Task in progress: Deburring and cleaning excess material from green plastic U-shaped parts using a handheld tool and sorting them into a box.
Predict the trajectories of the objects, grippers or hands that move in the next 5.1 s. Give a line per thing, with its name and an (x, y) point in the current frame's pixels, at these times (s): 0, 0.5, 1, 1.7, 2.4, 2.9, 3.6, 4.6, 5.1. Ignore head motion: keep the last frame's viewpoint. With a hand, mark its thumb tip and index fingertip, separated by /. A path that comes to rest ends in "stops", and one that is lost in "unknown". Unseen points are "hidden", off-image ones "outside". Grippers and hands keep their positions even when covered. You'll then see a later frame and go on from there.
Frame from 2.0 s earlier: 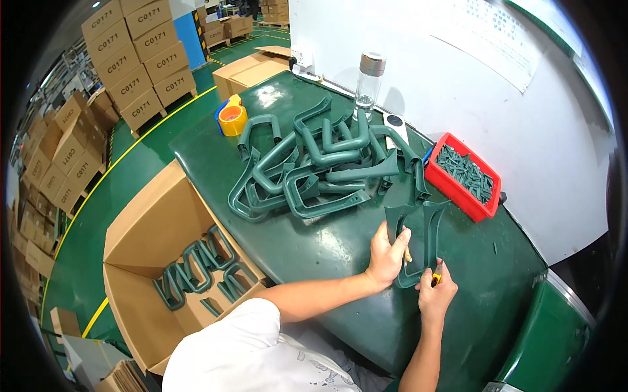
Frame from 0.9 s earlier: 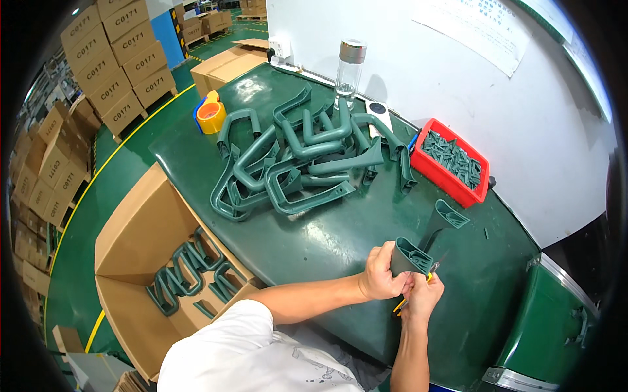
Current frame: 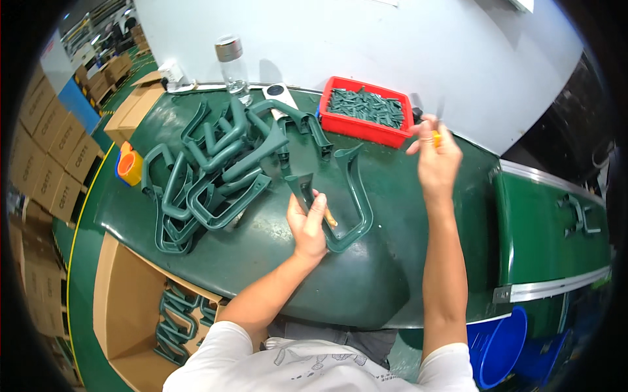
green U-shaped plastic handle: (339, 206) (336, 198) (317, 170) (327, 175) (316, 172) (315, 173) (314, 172) (310, 166) (310, 172)
yellow utility knife: (438, 135) (366, 238) (384, 235) (386, 235) (403, 226) (400, 227) hidden (386, 237) (385, 244)
small wooden-handled deburring tool: (329, 216) hidden hidden hidden (347, 221) (346, 223) (345, 222) (349, 200) (346, 206)
left hand: (322, 197)/(317, 196) (331, 196)/(326, 172) (349, 226)/(346, 207) (349, 236)/(348, 215) (334, 236)/(337, 180) (330, 239)/(340, 187) (326, 238)/(337, 195) (348, 224)/(342, 200) (345, 240)/(343, 208)
right hand: (424, 129)/(420, 133) (353, 222)/(347, 227) (373, 230)/(377, 224) (373, 230)/(379, 227) (393, 218)/(394, 217) (388, 221)/(391, 218) unknown

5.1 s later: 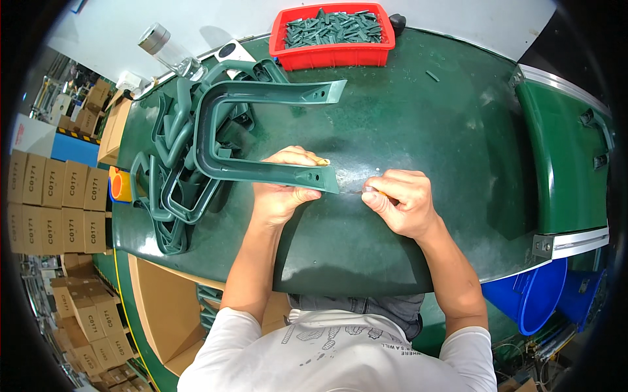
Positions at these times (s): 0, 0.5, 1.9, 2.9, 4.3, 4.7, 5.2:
green U-shaped plastic handle: (255, 132) (259, 134) (272, 141) (269, 136) (275, 137) (285, 137) (292, 145)
yellow utility knife: (383, 196) (379, 197) (376, 187) (372, 207) hidden (392, 171) (400, 157)
small wooden-handled deburring tool: (316, 159) (321, 165) (334, 174) (331, 169) hidden hidden (345, 190)
left hand: (323, 203)/(313, 162) (326, 209)/(317, 168) (335, 216)/(331, 176) (330, 209)/(324, 171) (328, 190)/(320, 160) (325, 202)/(324, 169) (331, 228)/(334, 186)
right hand: (362, 196)/(370, 189) (361, 198)/(370, 190) (372, 188)/(372, 197) (357, 205)/(370, 213) unknown

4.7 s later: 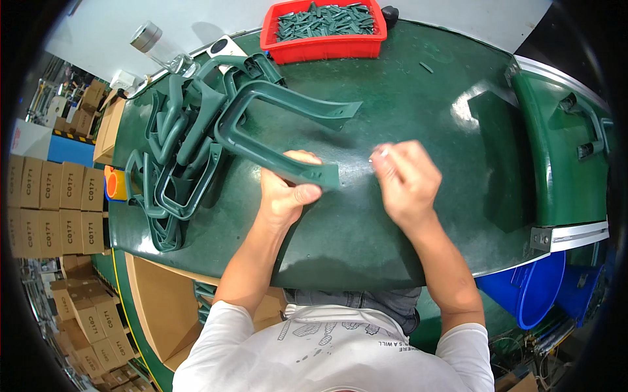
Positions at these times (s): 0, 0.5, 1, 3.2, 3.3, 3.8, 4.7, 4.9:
green U-shaped plastic handle: (275, 129) (283, 137) (293, 143) (297, 144) (297, 144) (277, 165) (245, 314) (249, 312)
yellow utility knife: (385, 162) (393, 148) (421, 145) (416, 185) (416, 185) (427, 152) (440, 145) (441, 146)
small wooden-handled deburring tool: hidden (337, 181) (339, 195) (339, 197) (339, 197) hidden hidden hidden
left hand: (317, 193)/(316, 160) (323, 220)/(326, 177) (320, 234)/(329, 192) (324, 233)/(329, 195) (326, 232)/(330, 194) (321, 225)/(307, 206) (260, 305)/(263, 310) (263, 300)/(270, 310)
right hand: (373, 156)/(383, 148) (385, 144)/(387, 142) (409, 126)/(412, 129) (408, 139)/(400, 166) (407, 140)/(399, 167) (432, 118)/(418, 111) (431, 114)/(423, 105) (432, 115)/(424, 105)

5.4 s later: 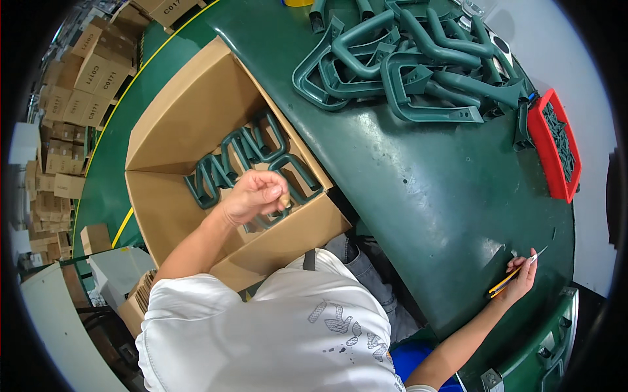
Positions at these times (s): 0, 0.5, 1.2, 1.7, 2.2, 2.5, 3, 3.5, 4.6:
green U-shaped plastic handle: (562, 353) (562, 353) (562, 353) (562, 353) (514, 255) (526, 208) (531, 205) (540, 218) (541, 226)
yellow utility knife: (512, 275) (509, 274) (526, 297) (545, 340) (525, 297) (505, 257) (507, 247) (506, 253) (513, 247)
small wooden-handled deburring tool: (285, 200) (383, 213) (475, 246) (479, 242) (490, 222) (497, 208) (497, 213) (496, 236) (516, 224)
left hand: (282, 190)/(283, 194) (375, 198)/(383, 202) (488, 239)/(471, 233) (494, 235)/(480, 238) (505, 241)/(508, 225) (512, 187)/(502, 198) (508, 183)/(497, 206) (509, 218)/(495, 227) (516, 202)/(519, 200)
right hand: (529, 258)/(530, 246) (527, 256)/(527, 245) (526, 294)/(536, 290) (545, 337)/(546, 339) (541, 282)/(532, 271) (504, 238)/(519, 228) (505, 228)/(521, 224) (510, 226)/(502, 228) (513, 227)/(507, 229)

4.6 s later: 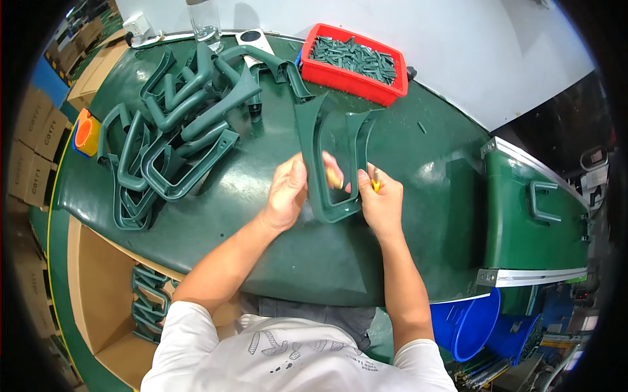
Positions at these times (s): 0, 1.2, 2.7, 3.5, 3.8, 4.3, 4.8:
green U-shaped plastic handle: (336, 167) (307, 133) (281, 137) (306, 160) (295, 148) stops
yellow utility knife: (375, 184) (360, 199) (363, 206) (365, 195) (364, 212) (358, 225) (375, 203)
small wooden-handled deburring tool: (334, 179) hidden (324, 171) (340, 200) (333, 187) (331, 184) (331, 180)
left hand: (308, 166)/(323, 155) (328, 197)/(323, 177) (323, 207)/(320, 176) (333, 238)/(338, 207) (327, 223)/(331, 190) (327, 223)/(328, 187) (326, 217)/(326, 181)
right hand: (356, 172)/(355, 178) (352, 198)/(359, 194) (352, 207)/(359, 207) (359, 193)/(363, 191) (359, 206)/(356, 223) (349, 221)/(356, 235) (363, 207)/(361, 200)

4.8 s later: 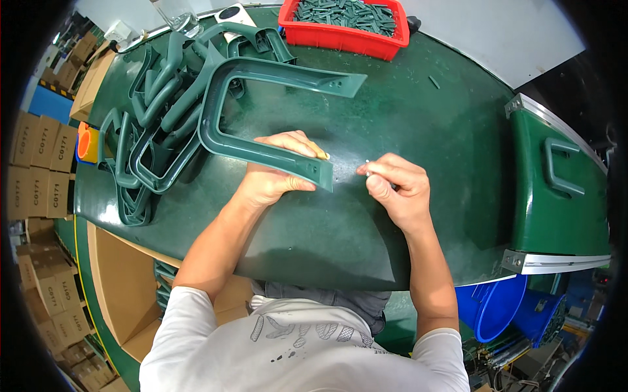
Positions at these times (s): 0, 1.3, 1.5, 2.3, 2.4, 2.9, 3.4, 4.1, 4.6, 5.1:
green U-shaped plastic handle: (265, 118) (305, 154) (297, 145) (293, 134) (279, 115) (287, 126) (236, 143) (120, 289) (116, 293) (199, 325)
yellow utility knife: (377, 174) (439, 138) (415, 185) (415, 200) (400, 194) (418, 184) (434, 168) (451, 155) (452, 154) (455, 158)
small wooden-handled deburring tool: (319, 152) (343, 204) (334, 193) (335, 181) (333, 180) (319, 173) (285, 189) (124, 296) hidden hidden
left hand: (315, 196)/(314, 153) (322, 245)/(334, 210) (319, 236)/(325, 198) (324, 218)/(325, 182) (313, 190)/(310, 159) (303, 218)/(322, 131) (283, 227)/(275, 178) (105, 303)/(109, 293) (121, 288)/(129, 285) (218, 329)/(217, 330)
right hand: (362, 181)/(361, 171) (439, 131)/(432, 132) (419, 144)/(399, 164) (411, 178)/(398, 196) (404, 187)/(393, 201) (424, 149)/(405, 171) (455, 127)/(439, 132) (465, 122)/(450, 126) stops

